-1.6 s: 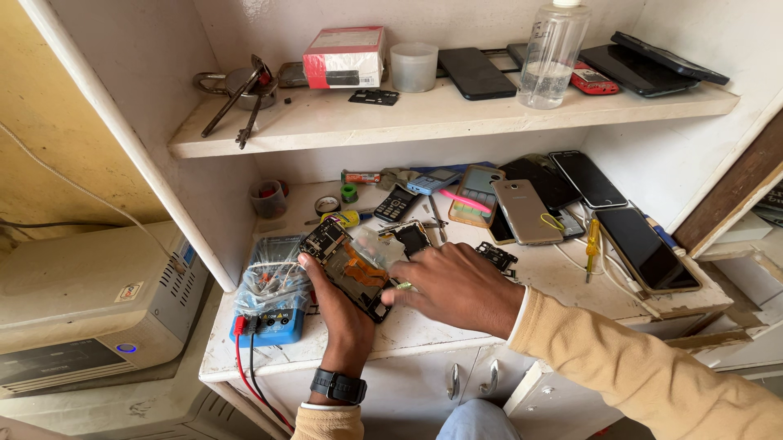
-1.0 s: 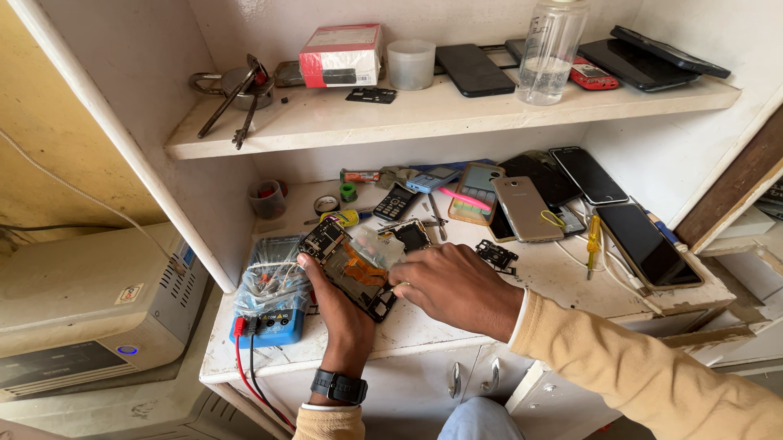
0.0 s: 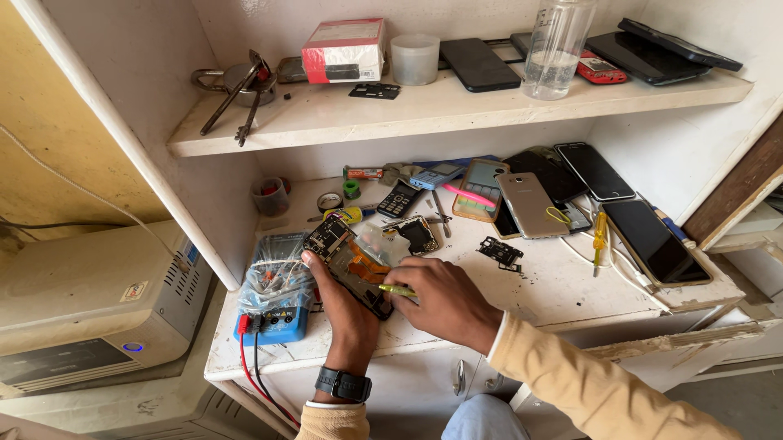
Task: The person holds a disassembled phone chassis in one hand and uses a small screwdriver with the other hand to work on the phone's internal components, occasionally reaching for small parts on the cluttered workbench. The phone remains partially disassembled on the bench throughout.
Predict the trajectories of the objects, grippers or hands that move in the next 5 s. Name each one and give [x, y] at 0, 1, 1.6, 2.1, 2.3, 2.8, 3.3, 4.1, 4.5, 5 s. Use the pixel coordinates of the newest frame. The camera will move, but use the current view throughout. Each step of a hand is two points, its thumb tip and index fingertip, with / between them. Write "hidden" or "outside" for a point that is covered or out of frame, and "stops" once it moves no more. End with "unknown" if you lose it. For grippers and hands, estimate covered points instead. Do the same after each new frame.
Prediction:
disassembled phone chassis: [350, 265] [349, 263] [352, 267] [355, 267] [356, 266] [360, 265] [367, 260] [361, 260] stops
small green screwdriver: [399, 290] [385, 289] [543, 250] [571, 240] [549, 233] [430, 247] [438, 236] [430, 225] [441, 232] [456, 245]
right hand: [394, 298]/[392, 286] [383, 304]/[393, 284] [524, 257]/[542, 255] [544, 239]/[556, 251] [521, 239]/[520, 244] [389, 261]/[414, 216] [399, 237]/[409, 221] [429, 236]/[416, 236] [439, 238]/[440, 231] [447, 243]/[433, 227]

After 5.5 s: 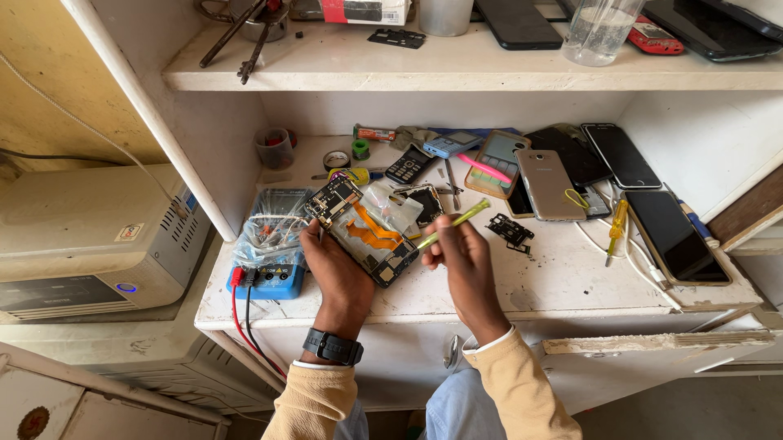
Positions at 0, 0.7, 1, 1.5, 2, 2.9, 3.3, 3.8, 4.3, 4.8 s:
disassembled phone chassis: [361, 230] [362, 226] [361, 225] [362, 227] [364, 228] [363, 230] [364, 230] [357, 232] [345, 233] [345, 232]
small green screwdriver: [450, 226] [432, 231] [433, 230] [433, 232] [427, 233] [428, 235] [426, 235] [429, 244] [405, 263] [403, 267]
left hand: [301, 216]/[332, 194] [318, 203]/[359, 190] [319, 203]/[362, 187] [320, 206]/[363, 191] [325, 209]/[364, 198] [324, 212]/[365, 198] [323, 213]/[364, 201] [315, 213]/[356, 196] [304, 212]/[348, 196] [305, 214]/[352, 198]
right hand: [444, 220]/[428, 234] [421, 233]/[407, 240] [422, 233]/[408, 240] [422, 233]/[408, 241] [417, 232]/[403, 246] [419, 235]/[407, 248] [417, 235]/[405, 251] [414, 245]/[403, 232] [383, 291]/[379, 274] [377, 294]/[381, 276]

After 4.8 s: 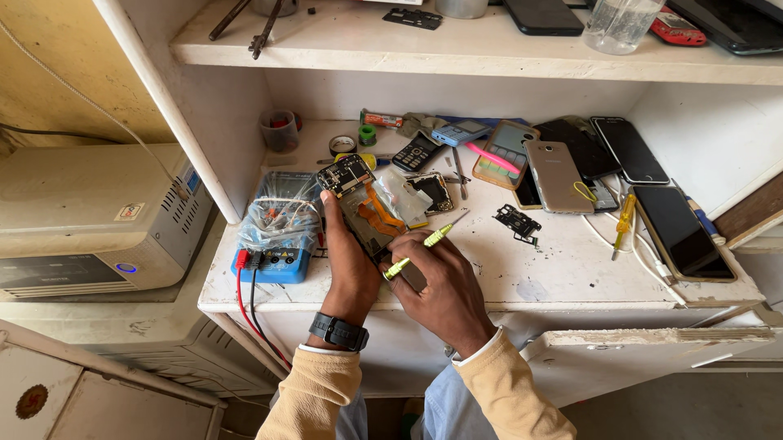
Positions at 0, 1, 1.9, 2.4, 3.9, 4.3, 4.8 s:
small green screwdriver: [421, 248] [442, 238] [439, 236] [438, 224] [467, 223] [462, 224] [459, 222]
left hand: [322, 191]/[369, 177] [322, 194]/[363, 175] [326, 192]/[369, 177] [334, 192]/[383, 183] [314, 200]/[352, 178] stops
right hand: [393, 274]/[398, 256] [443, 235]/[418, 232] [421, 240]/[417, 238] [420, 228]/[414, 236] [452, 225]/[442, 224] [445, 224]/[437, 225] [445, 216]/[430, 225]

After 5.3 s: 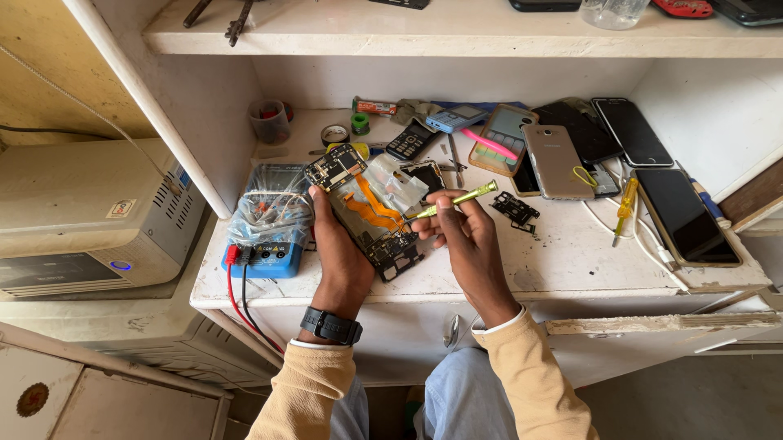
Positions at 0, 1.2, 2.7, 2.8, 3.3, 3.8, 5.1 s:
disassembled phone chassis: [361, 203] [345, 206] [355, 200] [354, 204] [353, 209] [348, 211] [342, 208]
small green screwdriver: [453, 202] [514, 291] [460, 230] [471, 228] [445, 253] [436, 255] [427, 255]
black phone speaker cover: [399, 262] [476, 247] [575, 234] stops
orange flex cable: [367, 211] [352, 214] [359, 209] [358, 211] [360, 216] [355, 217] [349, 214]
left hand: [308, 178]/[352, 155] [291, 186]/[330, 157] [302, 179]/[345, 157] [301, 181]/[344, 157] [305, 187]/[345, 165] [302, 193]/[341, 171] [294, 194]/[330, 171]
right hand: [441, 199]/[425, 200] [474, 263]/[500, 268] [452, 218]/[431, 196] [464, 223]/[447, 202] [423, 248]/[428, 244] [415, 251]/[418, 248] [400, 247]/[409, 249]

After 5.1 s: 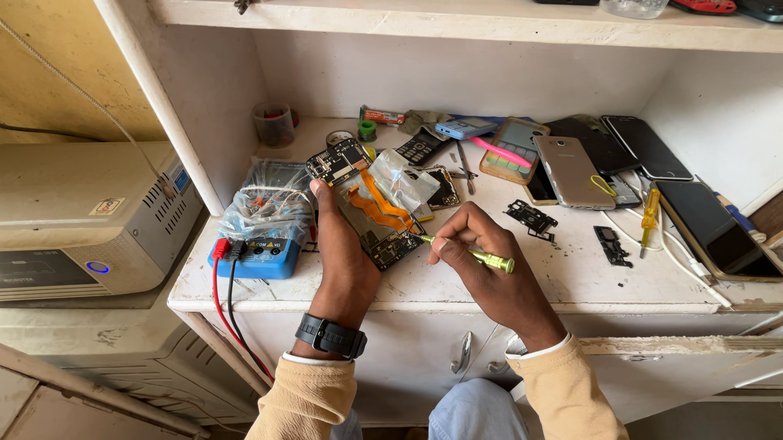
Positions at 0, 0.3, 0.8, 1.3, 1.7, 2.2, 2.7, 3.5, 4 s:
small green screwdriver: [467, 252] [461, 253] [476, 251] [472, 248] [458, 249] [467, 246] [464, 247] [469, 230] [434, 244]
right hand: [438, 240]/[445, 245] [430, 249]/[440, 248] [446, 239]/[453, 246] [440, 240]/[448, 244] [431, 246]/[435, 239] [437, 241]/[440, 237] [433, 240]/[441, 243] [443, 225]/[445, 217] [404, 235]/[404, 216]

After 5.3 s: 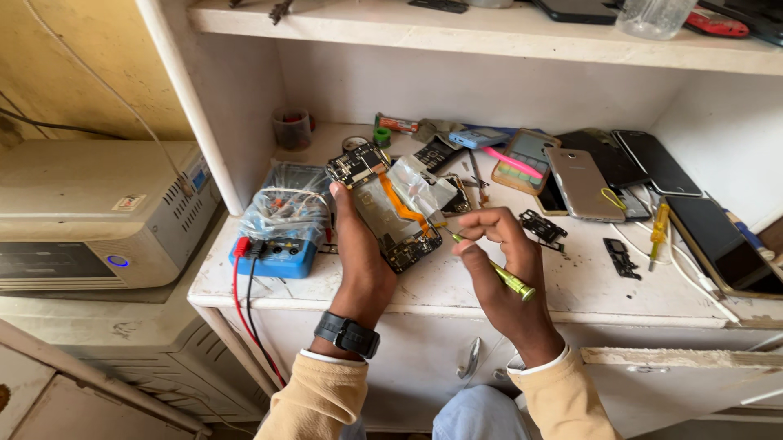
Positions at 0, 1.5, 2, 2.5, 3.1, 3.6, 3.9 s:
small green screwdriver: [494, 268] [478, 286] [475, 288] [486, 279] [494, 276] [511, 275] [491, 265]
right hand: [461, 240]/[463, 224] [450, 264]/[457, 261] [446, 268]/[457, 264] [452, 256]/[465, 254] [464, 250]/[473, 250] [481, 237]/[475, 232] [447, 244]/[462, 232]

